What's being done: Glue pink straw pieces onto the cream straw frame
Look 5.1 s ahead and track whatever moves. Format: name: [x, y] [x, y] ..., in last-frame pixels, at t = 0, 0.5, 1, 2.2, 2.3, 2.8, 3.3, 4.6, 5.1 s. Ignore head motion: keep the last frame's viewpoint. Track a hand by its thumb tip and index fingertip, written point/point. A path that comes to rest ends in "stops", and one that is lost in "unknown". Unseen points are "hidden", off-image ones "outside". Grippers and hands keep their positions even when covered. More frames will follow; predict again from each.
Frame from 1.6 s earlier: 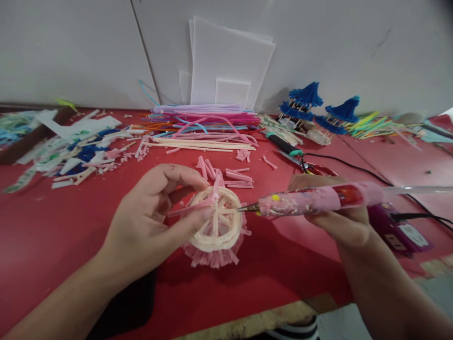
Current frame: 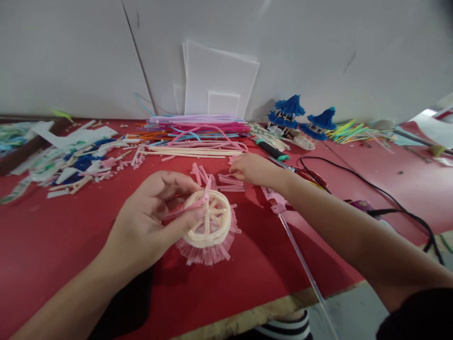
short pink straw piece: [229, 176] [228, 152] [203, 161] [211, 171] [212, 175] [223, 176] [222, 180] [224, 205] [223, 205]
left hand: [199, 208]/[197, 194] [203, 209]/[200, 193] [189, 172]/[189, 161] [190, 159]/[192, 170] [188, 160]/[193, 172] [194, 159]/[201, 177] [198, 161]/[201, 172] [209, 210]/[203, 183] [210, 209]/[204, 184]
right hand: [236, 173]/[232, 177] [238, 155]/[232, 156] [220, 162]/[221, 165] [214, 191]/[236, 179] [219, 192]/[236, 184] [239, 184]/[228, 180] [229, 190]/[231, 188] [234, 215]/[230, 204] [239, 212]/[228, 204]

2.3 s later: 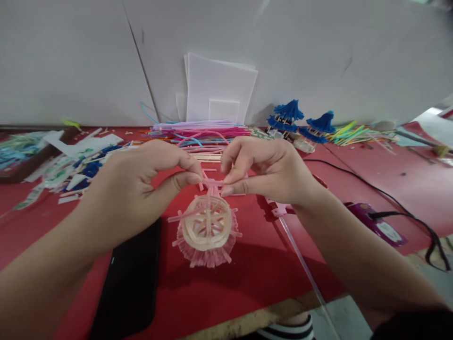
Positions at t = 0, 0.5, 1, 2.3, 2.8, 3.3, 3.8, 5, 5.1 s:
short pink straw piece: [213, 182] [223, 183] [222, 187] [224, 209] [223, 210] [219, 208] [217, 209] stops
left hand: [191, 169]/[195, 179] [197, 169]/[203, 184] [199, 169]/[203, 180] [211, 214]/[205, 189] [211, 214]/[206, 189] [210, 213]/[209, 202] [207, 216]/[206, 216] [208, 215]/[207, 206] [207, 216]/[208, 207]
right hand: [219, 199]/[235, 191] [238, 191]/[227, 188] [229, 196]/[231, 195] [234, 220]/[230, 209] [240, 217]/[229, 209] [219, 210]/[221, 209] [218, 212]/[218, 213] stops

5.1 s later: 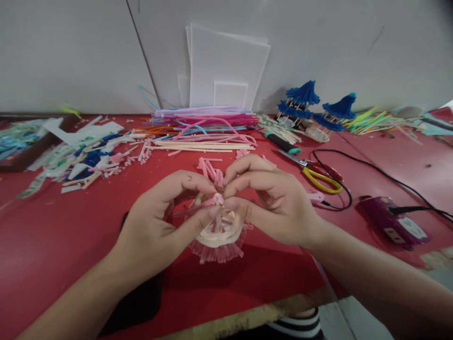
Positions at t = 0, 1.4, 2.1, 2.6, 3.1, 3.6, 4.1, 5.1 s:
pink hot glue gun: [316, 197] [316, 197] [316, 197] [316, 197] [319, 166] hidden [304, 205] hidden
round cream straw frame with pink fringe: [218, 224] [220, 221] [219, 220] [216, 217] [219, 231] [219, 220] [216, 216] [214, 211]
short pink straw piece: [223, 201] [234, 204] [241, 201] [231, 193] [219, 192] [219, 184] [221, 183] [222, 180]
left hand: [213, 208]/[215, 198] [215, 204]/[231, 196] [214, 204]/[226, 192] [212, 245]/[202, 181] [204, 242]/[202, 196] [207, 230]/[208, 179] [212, 226]/[193, 183] [204, 219]/[193, 174]
right hand: [224, 203]/[226, 207] [254, 201]/[243, 210] [260, 200]/[249, 185] [311, 210]/[297, 188] [291, 176]/[284, 174] [277, 178]/[273, 173] [266, 207]/[263, 201] [277, 211]/[267, 210]

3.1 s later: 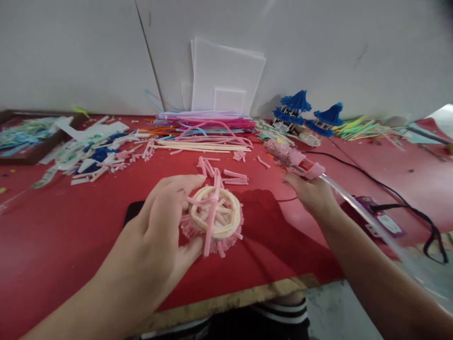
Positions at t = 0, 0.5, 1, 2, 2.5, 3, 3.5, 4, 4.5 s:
pink hot glue gun: [294, 160] [291, 158] [284, 197] [272, 211] [270, 212] [270, 212] [272, 213] [292, 208] [283, 206]
round cream straw frame with pink fringe: [214, 215] [215, 209] [213, 205] [211, 202] [212, 203] [211, 203] [211, 204] [211, 202] [202, 193]
short pink straw piece: [216, 183] [217, 178] [218, 178] [219, 176] [220, 176] [219, 176] [220, 176] [219, 176] [212, 168]
left hand: [202, 226]/[201, 185] [205, 218]/[207, 173] [209, 215]/[193, 176] [203, 209]/[194, 169] [203, 208]/[194, 170] [204, 209]/[194, 171] [204, 211]/[192, 172] [213, 218]/[198, 176] [207, 209]/[177, 170]
right hand: [281, 175]/[276, 174] [268, 175]/[265, 171] [258, 200]/[255, 195] [265, 201]/[257, 201] [260, 199]/[258, 202] [261, 202]/[260, 204] [259, 201]/[259, 205] [278, 202]/[269, 198] [276, 204]/[271, 203]

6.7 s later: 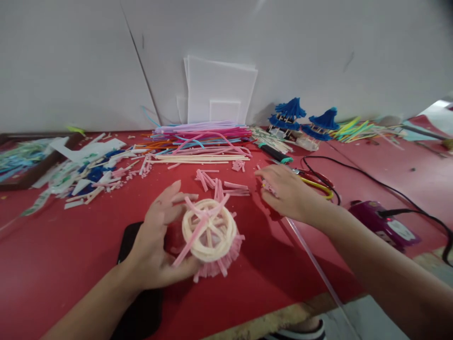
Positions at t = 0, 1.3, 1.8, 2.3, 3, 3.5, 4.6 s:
pink hot glue gun: [270, 190] [281, 199] stops
round cream straw frame with pink fringe: [210, 234] hidden [200, 210] [203, 215] stops
short pink straw piece: [221, 205] hidden [202, 183] [207, 187] stops
short pink straw piece: [262, 172] [262, 172] [262, 172] [262, 171] [229, 138] [238, 181] [215, 179]
bunch of cut pink straw pieces: [223, 185] [247, 211] stops
right hand: [263, 189]/[254, 178] [270, 208]/[250, 196] [287, 184]/[288, 172] [267, 188]/[266, 194] [225, 145]/[228, 136] [213, 178]/[223, 188] [218, 193]/[227, 193]

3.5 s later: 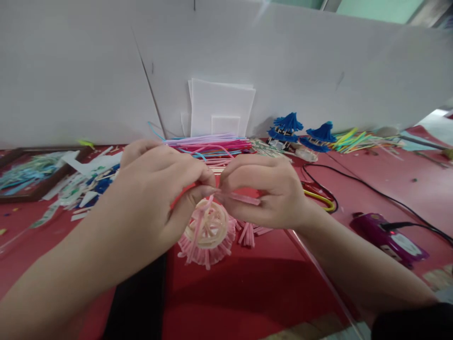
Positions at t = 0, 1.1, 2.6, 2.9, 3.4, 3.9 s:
short pink straw piece: [239, 197] [217, 196] [223, 217] [219, 223] [227, 218] [221, 223]
left hand: [205, 179]/[203, 191] [195, 179]/[206, 195] [192, 226]/[205, 206] [194, 220]/[206, 206] [198, 217]/[204, 207] [200, 215]/[203, 204]
right hand: [216, 195]/[224, 204] [220, 209]/[229, 209] [244, 232]/[235, 234] [241, 236]/[231, 237] [246, 224]/[240, 231] [239, 231]/[232, 234]

